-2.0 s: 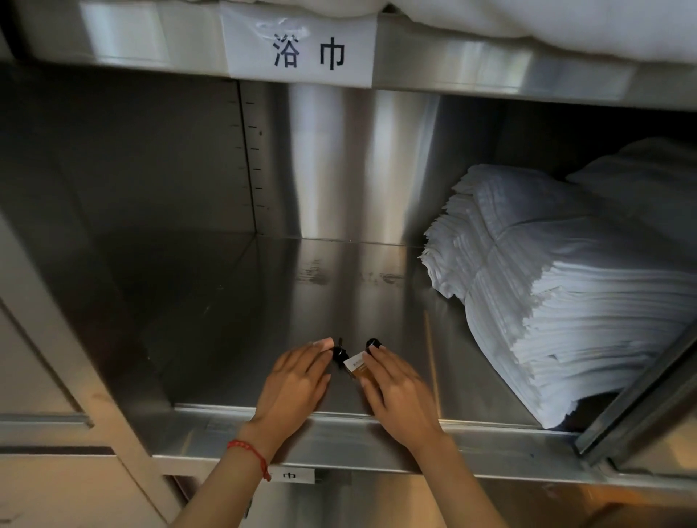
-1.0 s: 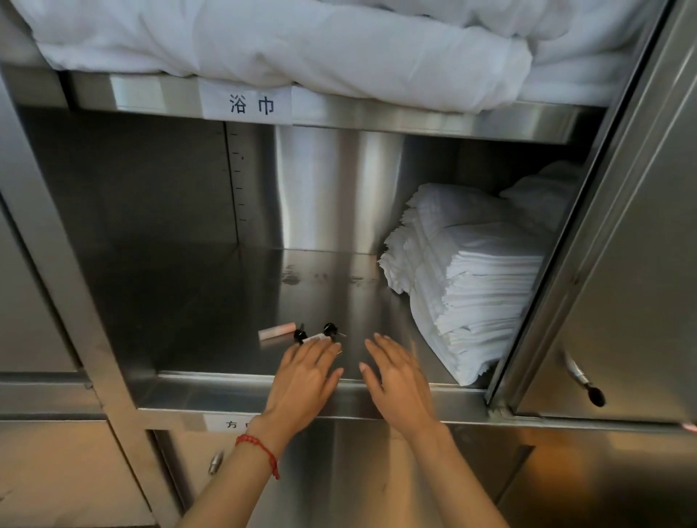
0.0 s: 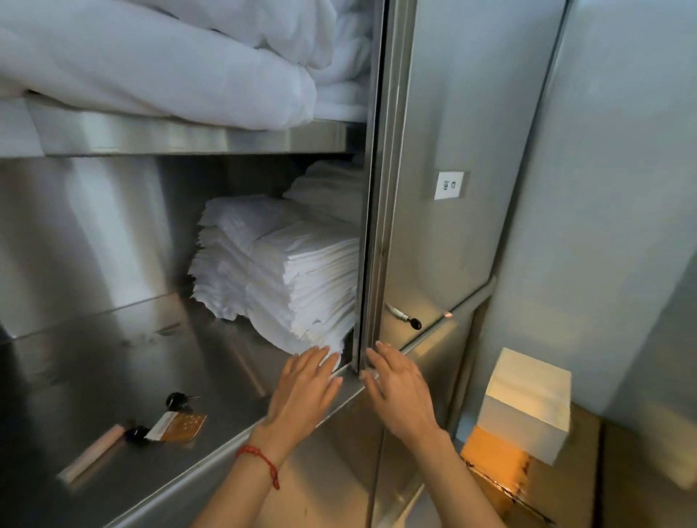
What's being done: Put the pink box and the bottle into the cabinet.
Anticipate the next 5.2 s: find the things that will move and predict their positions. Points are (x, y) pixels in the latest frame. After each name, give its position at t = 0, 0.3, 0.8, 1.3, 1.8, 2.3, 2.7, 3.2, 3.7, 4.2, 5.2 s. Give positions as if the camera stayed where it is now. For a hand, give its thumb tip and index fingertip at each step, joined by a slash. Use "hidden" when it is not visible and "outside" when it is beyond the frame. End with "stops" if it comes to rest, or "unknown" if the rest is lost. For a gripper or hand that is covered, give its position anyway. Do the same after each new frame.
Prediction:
left hand: (336, 377)/(333, 368) (384, 384)/(381, 377) (504, 394)/(503, 363) (654, 462)/(643, 437) outside outside unknown
right hand: (365, 373)/(368, 361) (419, 385)/(425, 370) (549, 398)/(560, 373) outside outside unknown

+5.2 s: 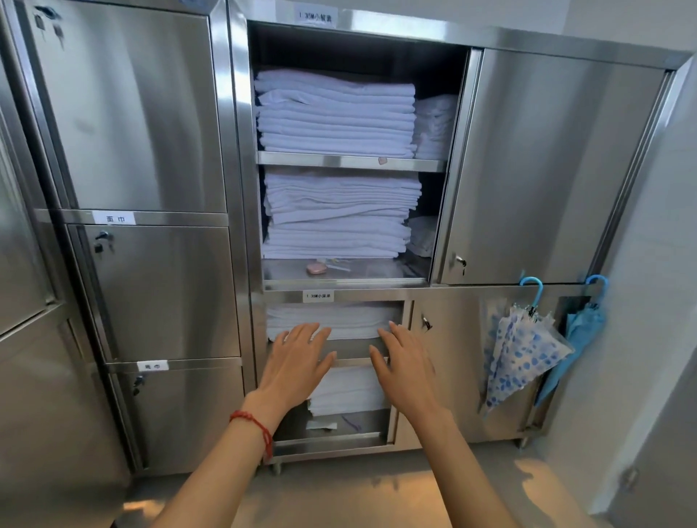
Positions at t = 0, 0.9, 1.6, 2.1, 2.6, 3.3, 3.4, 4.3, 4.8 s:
left hand: (335, 348)/(332, 319) (383, 279)/(374, 263) (352, 258)/(349, 245) (336, 263)/(333, 253) (332, 272)/(330, 257) (328, 277)/(325, 262) (328, 278)/(325, 260) (325, 268)/(320, 268) (324, 273)/(319, 274)
right hand: (371, 346)/(377, 323) (408, 277)/(409, 265) (371, 254)/(372, 245) (354, 254)/(355, 248) (348, 252)/(347, 248) (337, 273)/(336, 260) (336, 273)/(336, 261) (338, 278)/(335, 264) (339, 282)/(337, 268)

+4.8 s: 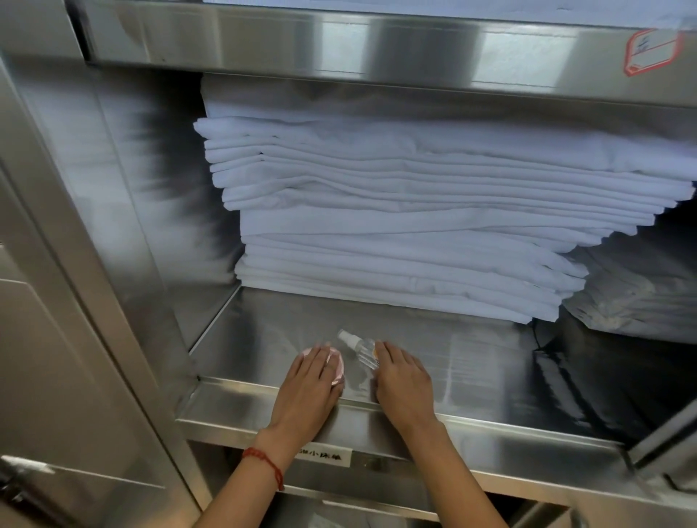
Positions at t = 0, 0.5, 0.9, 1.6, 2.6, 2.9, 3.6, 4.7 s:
pink compact box: (323, 364) (321, 374) (321, 378) (319, 377) (272, 373) (259, 380) (140, 508) outside
clear spray bottle with white cap: (366, 352) (367, 365) (368, 373) (367, 379) (329, 363) (326, 362) (231, 451) outside
left hand: (337, 383)/(332, 365) (331, 421)/(327, 376) (313, 449)/(326, 386) (302, 462)/(321, 389) (263, 443)/(276, 377) (258, 458)/(268, 385) outside/(148, 512) outside
right hand: (375, 398)/(377, 358) (374, 416)/(376, 375) (375, 390)/(376, 350) (377, 456)/(377, 393) (351, 403)/(344, 362) (353, 394)/(343, 358) (276, 474)/(254, 437) outside

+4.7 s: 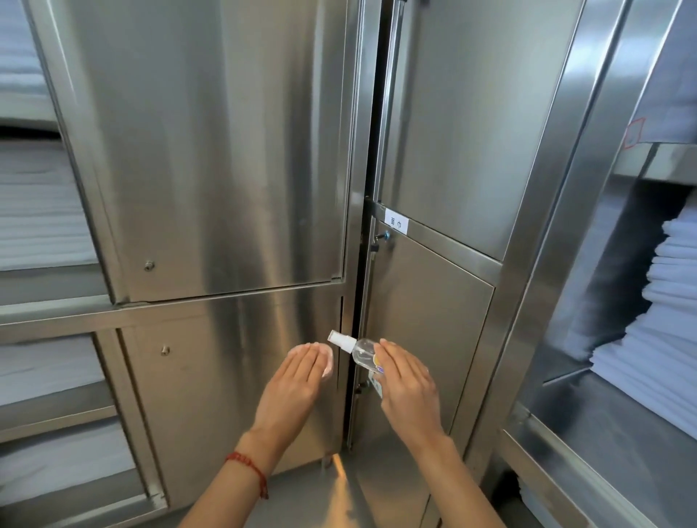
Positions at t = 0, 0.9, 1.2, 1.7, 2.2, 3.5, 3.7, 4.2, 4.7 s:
pink compact box: (313, 358) (241, 381) (179, 441) outside outside hidden hidden hidden hidden
clear spray bottle with white cap: (365, 353) (288, 349) (229, 387) (71, 494) outside hidden hidden hidden hidden
left hand: (306, 378)/(319, 350) (250, 429)/(248, 373) (203, 498)/(189, 430) outside outside unknown
right hand: (383, 384)/(380, 350) (312, 371)/(302, 341) (260, 410)/(244, 375) (131, 517)/(95, 471) outside unknown

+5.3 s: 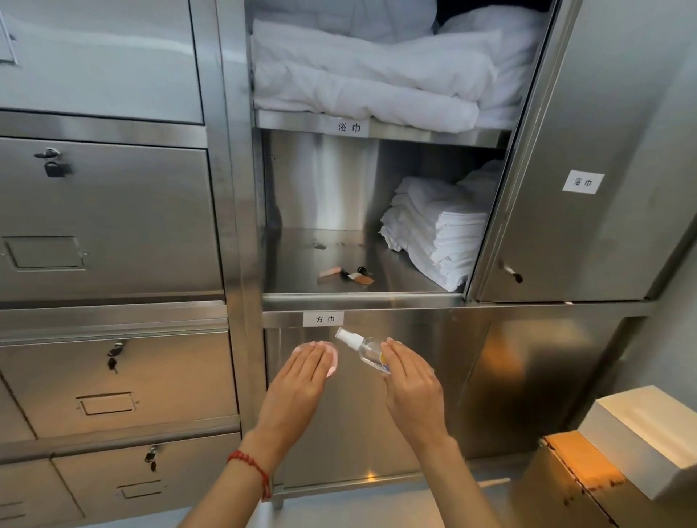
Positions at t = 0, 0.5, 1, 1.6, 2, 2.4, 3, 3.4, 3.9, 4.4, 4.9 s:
pink compact box: (317, 357) (351, 301) (351, 278) (351, 254) (351, 254) (352, 256) (352, 263) (352, 264) (350, 263) stops
clear spray bottle with white cap: (371, 352) (389, 295) (385, 279) (385, 269) stops
left hand: (310, 402)/(326, 352) (341, 328)/(357, 294) (344, 309)/(357, 272) (350, 264)/(359, 251) (351, 268)/(359, 251) (349, 278)/(359, 253) (352, 282)/(357, 266) (352, 284)/(357, 267) (354, 280)/(356, 265) (360, 263)/(358, 262) (370, 263)/(370, 261)
right hand: (383, 384)/(384, 350) (405, 305)/(399, 292) (397, 297)/(395, 275) (395, 289)/(391, 268) (392, 289)/(389, 267) (388, 286)/(386, 262) (392, 287)/(386, 270) (390, 288)/(385, 270) (386, 283)/(384, 268) (385, 282)/(383, 266) (388, 272)/(388, 263)

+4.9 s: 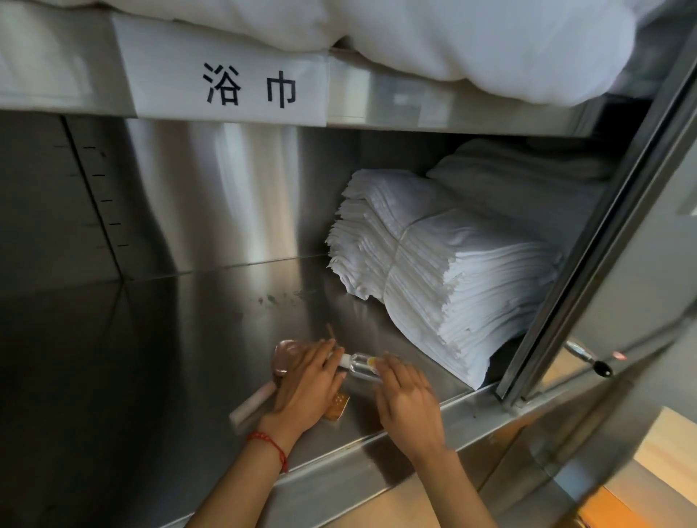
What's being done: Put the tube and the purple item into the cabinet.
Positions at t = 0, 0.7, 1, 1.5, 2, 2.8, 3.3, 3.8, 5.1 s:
left hand: (342, 371)/(338, 356) (434, 389)/(430, 363) (505, 425)/(490, 408) outside/(668, 482) outside outside unknown
right hand: (380, 388)/(375, 365) (469, 406)/(472, 382) (554, 434)/(554, 409) outside outside unknown

